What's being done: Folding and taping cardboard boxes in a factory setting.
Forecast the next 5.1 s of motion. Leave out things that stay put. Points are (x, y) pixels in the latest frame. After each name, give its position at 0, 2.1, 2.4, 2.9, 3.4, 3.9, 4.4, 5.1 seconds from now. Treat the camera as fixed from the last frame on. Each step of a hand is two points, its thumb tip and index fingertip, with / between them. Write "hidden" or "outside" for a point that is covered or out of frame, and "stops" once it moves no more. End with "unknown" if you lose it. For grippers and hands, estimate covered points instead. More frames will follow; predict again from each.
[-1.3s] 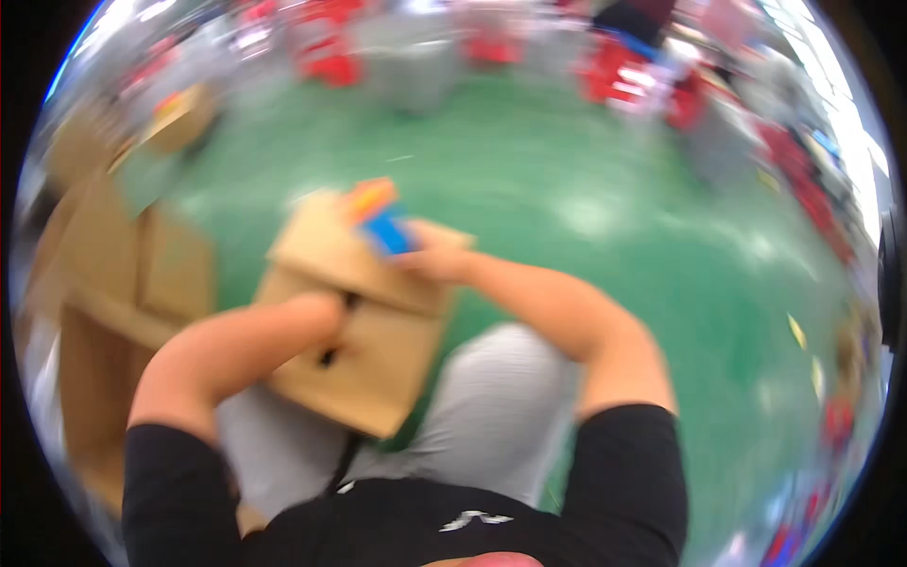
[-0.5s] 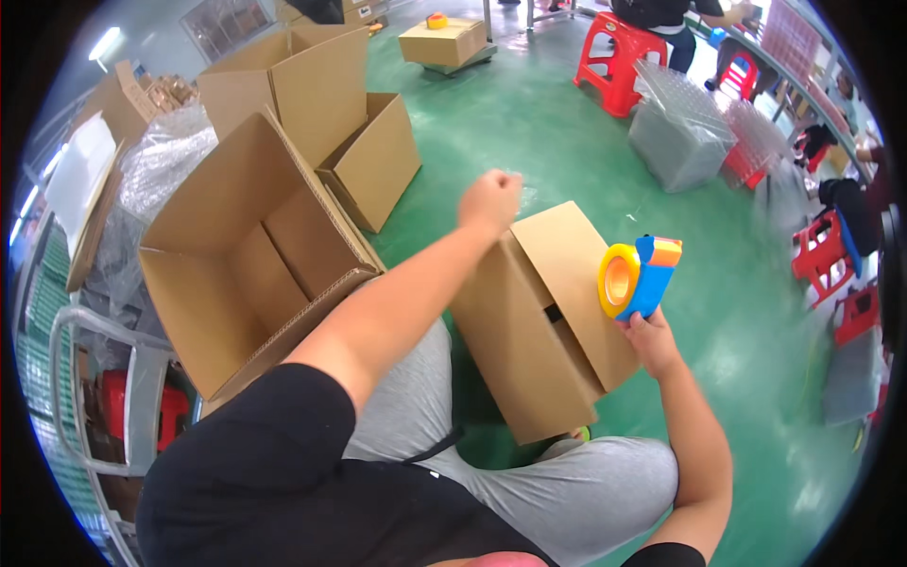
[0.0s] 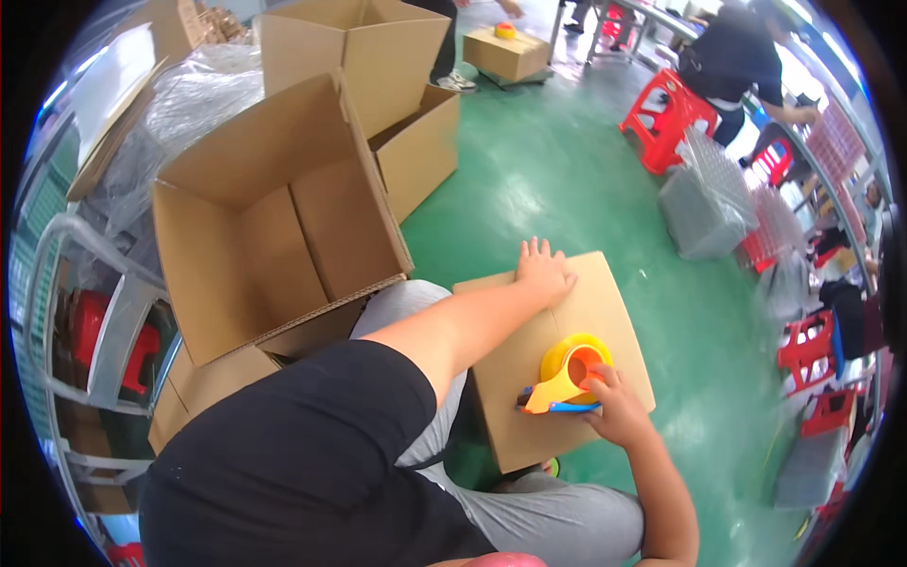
brown cardboard box: (553, 354) (592, 359) stops
blue and orange tape dispenser: (570, 377) (624, 396) (623, 395) (641, 369) (641, 357) (641, 354) (643, 351) (636, 356)
left hand: (574, 273)/(554, 254) (595, 318)/(570, 299) (594, 318)/(570, 297) (596, 316)/(568, 298) (591, 315)/(570, 297) (638, 328)/(626, 347) (636, 314)/(628, 324) (521, 256)/(516, 258)
right hand: (590, 418)/(590, 388) (664, 392)/(671, 369) (644, 419)/(638, 398) (642, 397)/(666, 355) (649, 380)/(658, 348) (644, 375)/(661, 347) (646, 371)/(665, 345) (641, 373)/(660, 355)

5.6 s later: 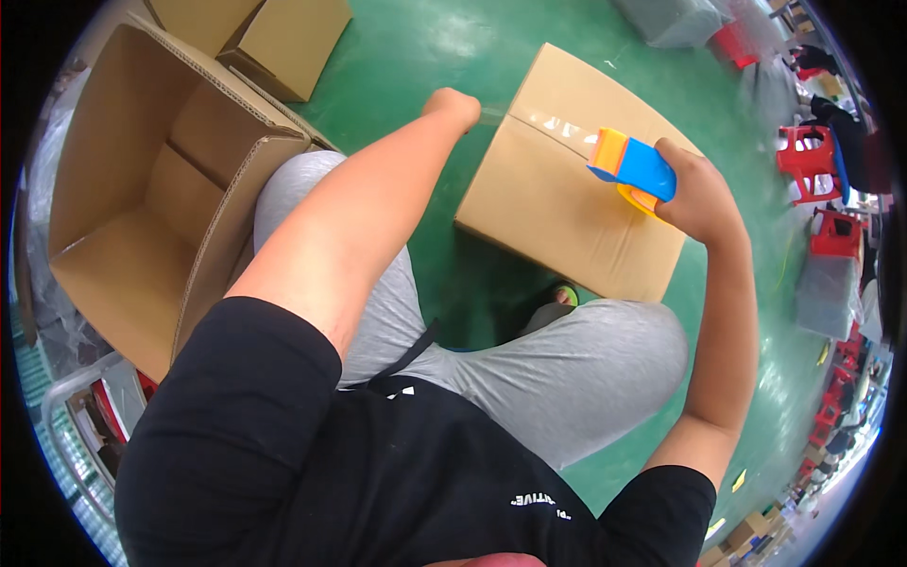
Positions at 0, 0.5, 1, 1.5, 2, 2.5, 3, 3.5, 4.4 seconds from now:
brown cardboard box: (574, 177) (574, 177) (574, 177) (576, 193) (574, 186) (569, 187) (561, 196) (593, 194) (624, 226)
blue and orange tape dispenser: (633, 169) (643, 174) (650, 173) (648, 170) (706, 226) (701, 235) (695, 245) (675, 243) (681, 258)
left hand: (466, 112)/(462, 120) (489, 123)/(485, 132) (436, 52)/(413, 46) (630, 109)/(604, 91) (622, 106)/(594, 85) (603, 93)/(576, 76) (602, 104)/(574, 85) (628, 247)/(674, 206) (681, 270)/(679, 250)
right hand: (648, 192)/(665, 167) (664, 199)/(670, 169) (649, 169)/(653, 138) (678, 200)/(671, 147) (735, 258)/(723, 208) (723, 262)/(716, 219) (719, 275)/(712, 231) (686, 270)/(689, 226) (688, 276)/(694, 243)

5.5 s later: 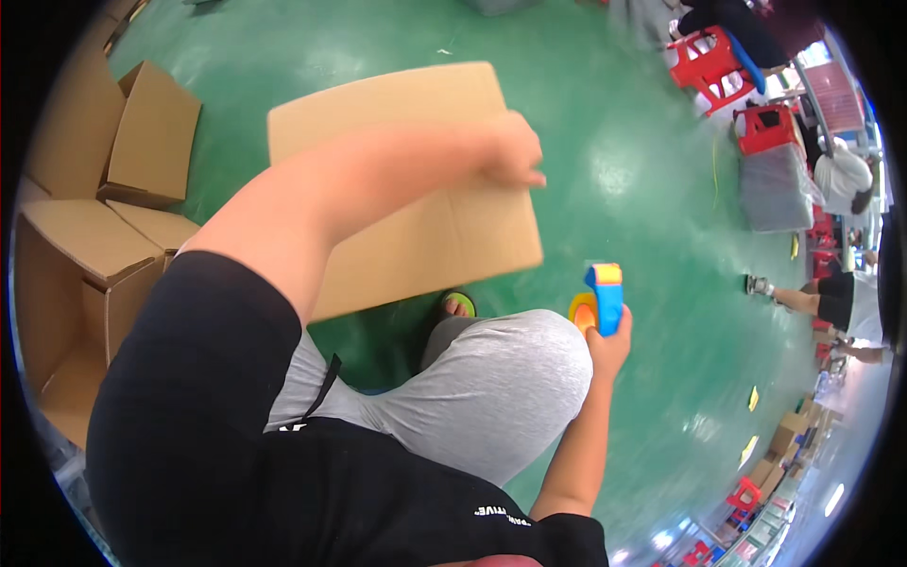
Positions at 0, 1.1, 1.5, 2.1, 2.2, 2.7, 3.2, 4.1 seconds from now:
brown cardboard box: (411, 191) (359, 156) stops
blue and orange tape dispenser: (599, 301) (396, 206) (357, 225) (438, 278) (429, 277) (422, 276) (421, 275) (408, 279)
left hand: (537, 179)/(504, 161) (287, 177)/(326, 186) (296, 200)/(314, 211) (211, 175)/(212, 173) (206, 177)/(207, 176) (211, 184)/(213, 187) (214, 182)/(214, 185) (225, 179)/(217, 172)
right hand: (596, 325)/(622, 303) (435, 239)/(417, 175) (404, 261)/(381, 196) (484, 309)/(469, 247) (474, 310)/(455, 248) (468, 307)/(448, 251) (470, 303)/(446, 251) (450, 300)/(423, 244)

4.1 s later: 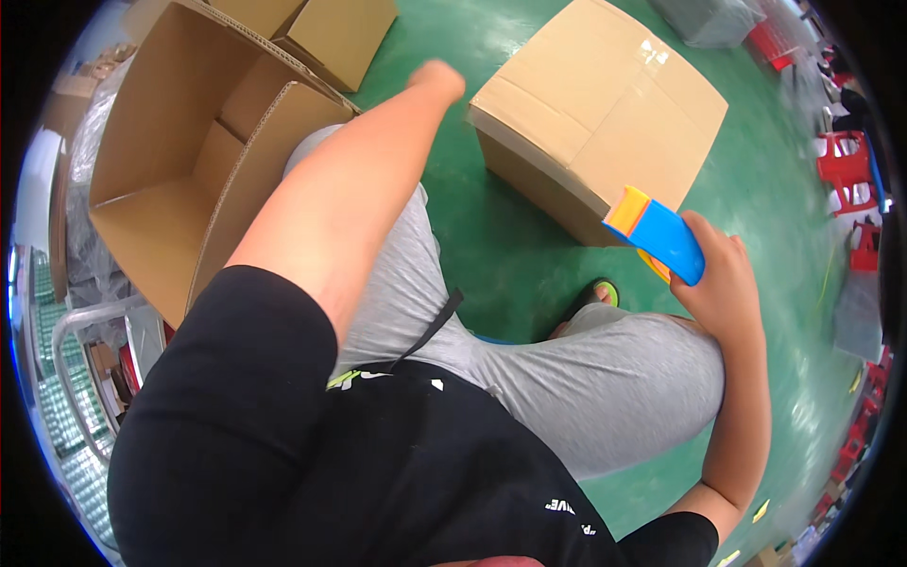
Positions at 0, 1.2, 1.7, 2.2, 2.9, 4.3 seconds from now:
brown cardboard box: (595, 120) (568, 129) (568, 131) (568, 134) (566, 134) (558, 136)
blue and orange tape dispenser: (655, 235) (648, 245) (650, 248) (658, 251) (657, 251) (664, 265)
left hand: (443, 81)/(429, 72) (583, 121)/(593, 92) unknown
right hand: (682, 267)/(681, 212) (677, 296)/(683, 246) (677, 295)/(684, 248) (687, 297)/(695, 251) (679, 293)/(685, 250) (685, 305)/(693, 263)

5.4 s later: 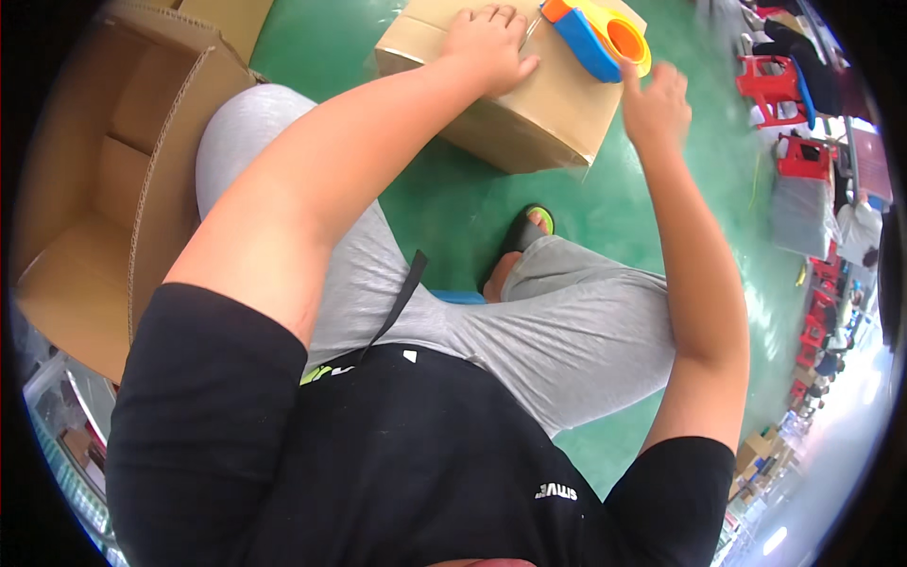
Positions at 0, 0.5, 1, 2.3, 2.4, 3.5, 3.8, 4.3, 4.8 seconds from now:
brown cardboard box: (513, 74) (508, 82) (543, 92) (505, 79) (507, 81) (504, 41) (512, 46) (516, 55) (502, 74)
left hand: (535, 57)/(518, 15) (540, 53)/(527, 16) outside (397, 43)/(390, 51) (398, 42)/(391, 51) (418, 68)/(395, 61) (381, 35)/(392, 46) (418, 12)/(423, 29) (460, 105)/(449, 107)
right hand: (614, 64)/(642, 74) (608, 137)/(560, 162) (585, 149)/(570, 151) (575, 138)/(563, 152) (576, 140)/(565, 152) (528, 153)/(531, 149) (546, 153)/(543, 150) (631, 110)/(649, 81) (617, 88)/(627, 56)

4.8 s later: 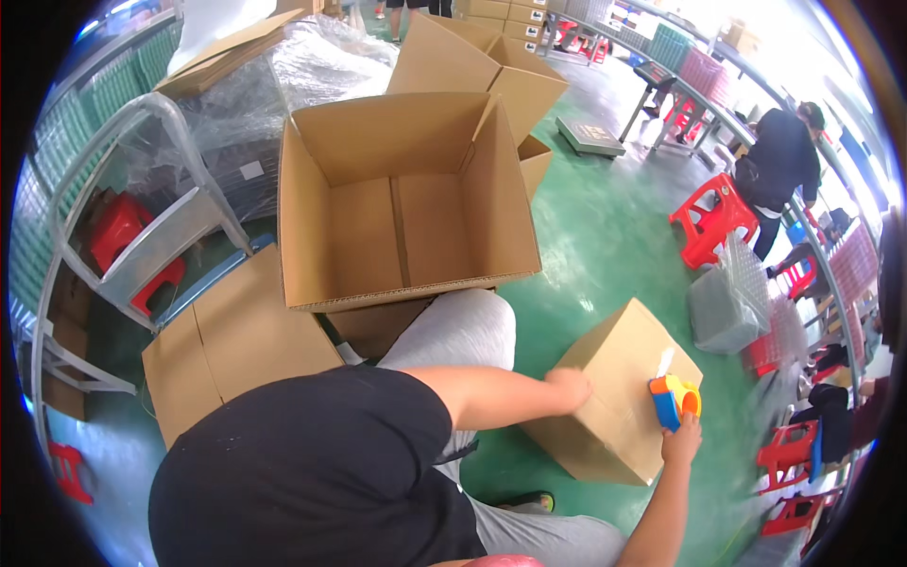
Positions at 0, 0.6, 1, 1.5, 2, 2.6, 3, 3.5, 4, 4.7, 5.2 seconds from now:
brown cardboard box: (612, 394) (602, 427) (613, 369) (646, 397) stops
blue and orange tape dispenser: (675, 401) (705, 409) (728, 400) (693, 417) (697, 405) (689, 419) (682, 419) (684, 489) (666, 479) stops
left hand: (581, 396)/(572, 393) (608, 375)/(599, 342) (594, 350)/(568, 338) (578, 431)/(628, 417) (607, 434)/(633, 404) (665, 397)/(660, 398) (671, 381)/(662, 389) (591, 314)/(582, 313) (575, 319)/(567, 317) (569, 323)/(560, 326) (567, 358)/(564, 366)
right hand: (669, 433)/(687, 414) (701, 426)/(709, 414) (719, 415)/(731, 407) (691, 437)/(711, 410) (688, 443)/(704, 407) (670, 450)/(688, 423) (668, 447)/(694, 418) (671, 526)/(691, 502) (658, 519)/(675, 493) stops

